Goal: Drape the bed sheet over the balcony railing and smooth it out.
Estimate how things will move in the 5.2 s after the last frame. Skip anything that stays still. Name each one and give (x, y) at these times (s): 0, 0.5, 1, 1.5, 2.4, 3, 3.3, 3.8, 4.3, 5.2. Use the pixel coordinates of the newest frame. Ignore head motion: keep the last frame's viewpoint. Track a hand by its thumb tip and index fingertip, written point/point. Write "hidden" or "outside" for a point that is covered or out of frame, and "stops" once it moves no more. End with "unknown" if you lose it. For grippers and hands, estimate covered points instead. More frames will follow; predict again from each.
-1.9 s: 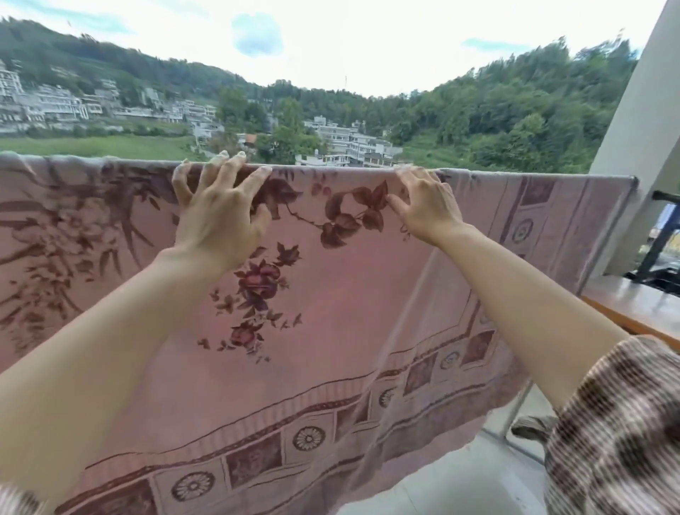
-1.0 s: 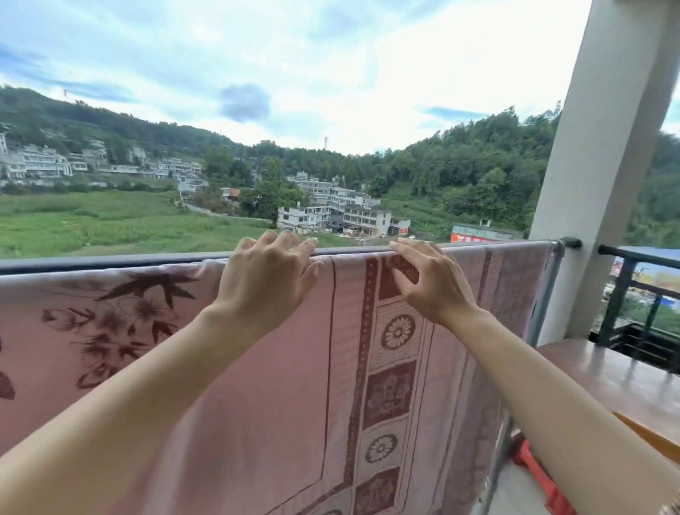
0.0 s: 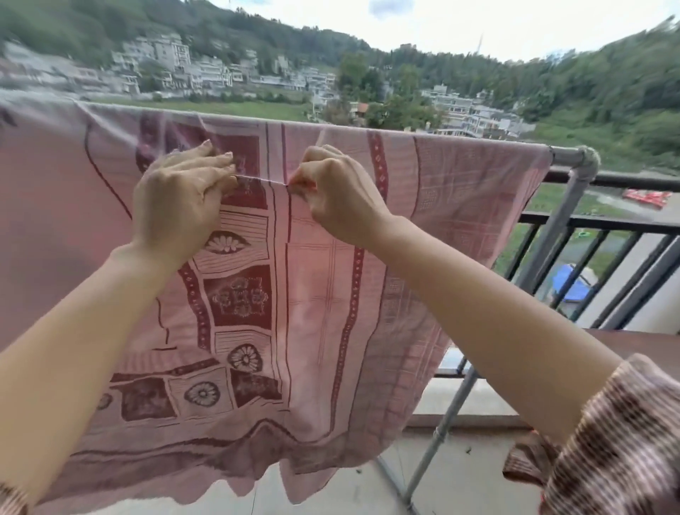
pink floral bed sheet: (234, 297) (347, 255) (434, 227) (461, 246) (489, 278) (514, 257) (521, 257) (520, 266) (474, 279) (488, 279)
left hand: (228, 173)/(225, 165) (429, 161)/(438, 129) (527, 147)/(517, 135) (548, 169)/(521, 142) (562, 239)/(579, 253) (582, 188)/(600, 209) (582, 215)/(605, 235) (586, 213)/(590, 229) (535, 281)/(552, 294) (536, 297)/(548, 311)
right hand: (298, 185)/(293, 191) (529, 145)/(516, 135) (549, 159)/(529, 161) (519, 210)/(485, 210) (523, 192)/(532, 197) (543, 179)/(536, 199) (558, 185)/(539, 202) (544, 218)/(550, 220) (525, 274)/(525, 276) (554, 241)/(558, 241)

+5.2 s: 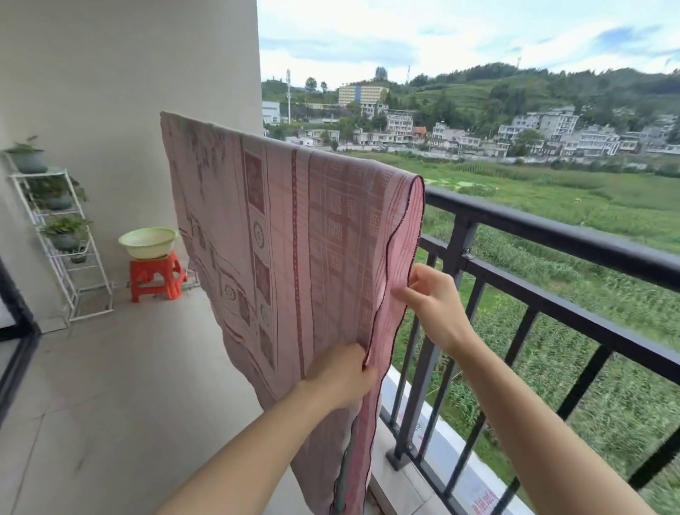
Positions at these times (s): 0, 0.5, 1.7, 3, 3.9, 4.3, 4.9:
pink floral bed sheet: (287, 271) (284, 266) (204, 187) (176, 144) stops
left hand: (372, 361)/(361, 381) (371, 379)/(348, 385) (117, 200)/(123, 199) (130, 123)/(132, 124) (156, 109)/(157, 113) (152, 112)/(156, 114) (156, 105)/(159, 110)
right hand: (392, 289)/(403, 297) (414, 236)/(413, 229) (153, 192)/(160, 191) (147, 117)/(151, 116) (158, 105)/(160, 110) (154, 103)/(160, 110) (161, 106)/(165, 110)

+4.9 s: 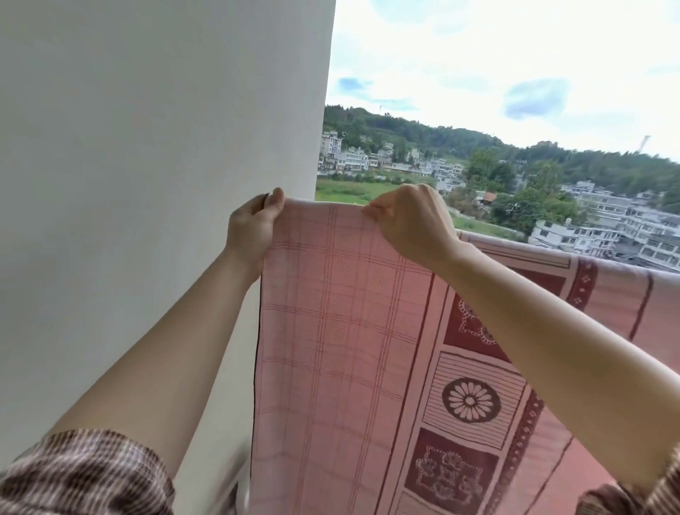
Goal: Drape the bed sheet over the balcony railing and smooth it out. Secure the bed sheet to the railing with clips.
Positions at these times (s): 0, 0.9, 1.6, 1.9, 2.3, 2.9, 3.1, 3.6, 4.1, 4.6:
pink floral bed sheet: (446, 361) outside stops
left hand: (284, 189)/(289, 207) (373, 283)/(370, 252) outside outside unknown
right hand: (368, 204)/(374, 220) (493, 306)/(489, 283) outside unknown

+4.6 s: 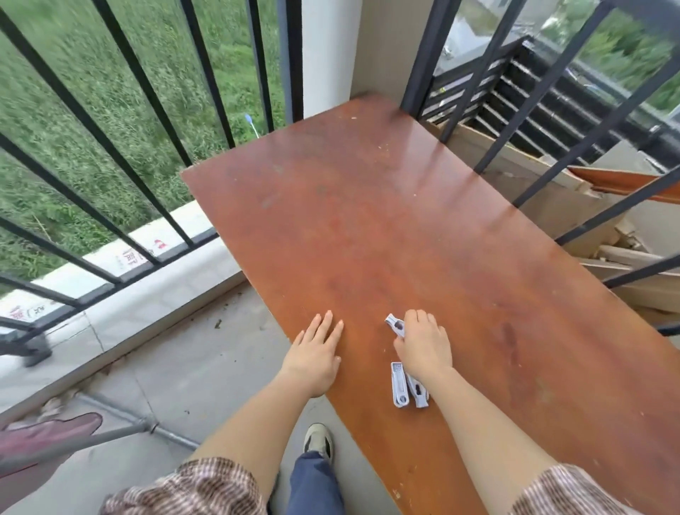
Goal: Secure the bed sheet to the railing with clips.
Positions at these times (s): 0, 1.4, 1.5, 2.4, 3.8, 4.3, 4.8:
pink floral bed sheet: (37, 457) hidden hidden hidden (54, 493) stops
pale gray plastic clip: (397, 326) outside outside outside hidden hidden hidden
pale gray plastic clip: (399, 384) (399, 384) (399, 384) (399, 384) (399, 384) (383, 382) (282, 372)
right hand: (406, 331)/(406, 323) outside outside unknown

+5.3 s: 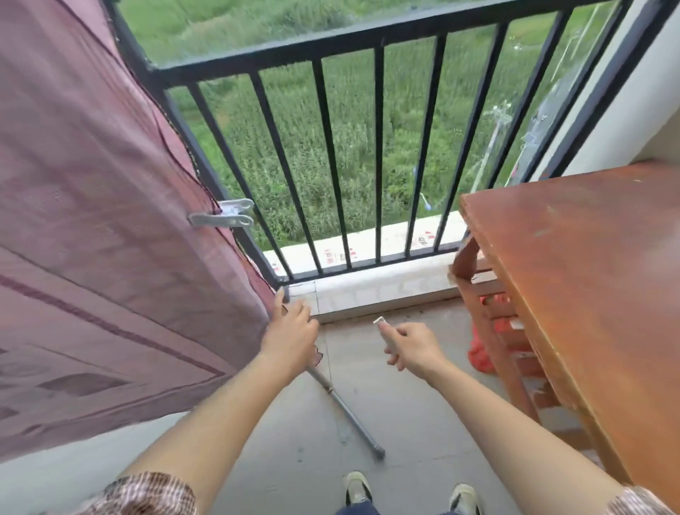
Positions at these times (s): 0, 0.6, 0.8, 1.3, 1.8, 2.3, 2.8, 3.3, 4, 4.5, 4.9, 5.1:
pink floral bed sheet: (101, 255) (121, 241) (129, 237) (136, 244) (131, 240) (128, 245) (102, 196) stops
pale gray plastic clip: (386, 330) (330, 327) (321, 329) (297, 326) (290, 320) (294, 326) (294, 326) (294, 326) (294, 326) (294, 326) hidden hidden
pale gray plastic clip: outside outside outside outside outside outside outside outside outside (504, 375) (246, 374) (85, 391)
left hand: (314, 340)/(311, 321) (277, 300)/(278, 290) (272, 297)/(275, 302) (269, 294)/(275, 301) (273, 298)/(277, 301) (275, 301)/(286, 301) (456, 371)/(470, 358) (649, 445)/(638, 409) (637, 454)/(633, 413) (434, 388)/(427, 364) (182, 412)/(194, 395) (11, 443)/(29, 429)
right hand: (380, 319)/(390, 346) (322, 327)/(332, 342) (316, 337)/(326, 343) (297, 333)/(313, 325) (287, 329)/(302, 325) (299, 334)/(314, 319) (511, 395)/(504, 384) outside outside/(679, 438) (498, 356)/(502, 349) (232, 375)/(241, 377) (68, 391)/(74, 393)

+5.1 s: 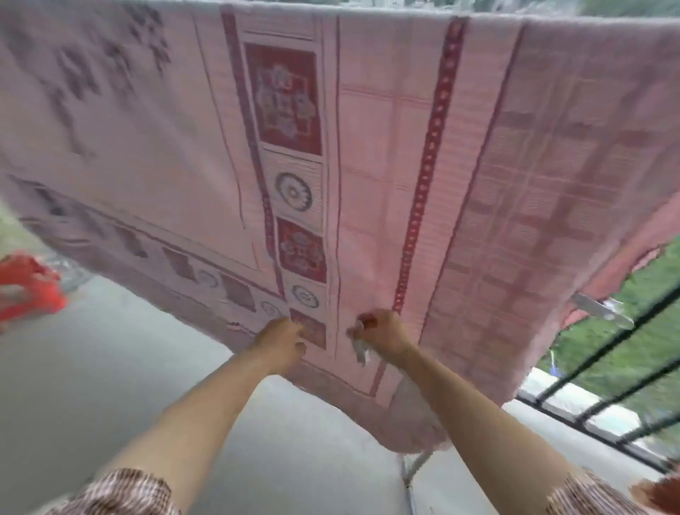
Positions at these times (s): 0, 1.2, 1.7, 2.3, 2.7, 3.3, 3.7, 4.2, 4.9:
pink floral bed sheet: (319, 202) (319, 202) (319, 202) (319, 202) (319, 202) outside outside outside outside
pale gray plastic clip: (360, 344) outside outside outside outside outside outside outside outside
left hand: (304, 343)/(309, 340) outside outside outside outside outside outside outside outside
right hand: (349, 335)/(358, 341) outside outside outside outside outside outside outside outside

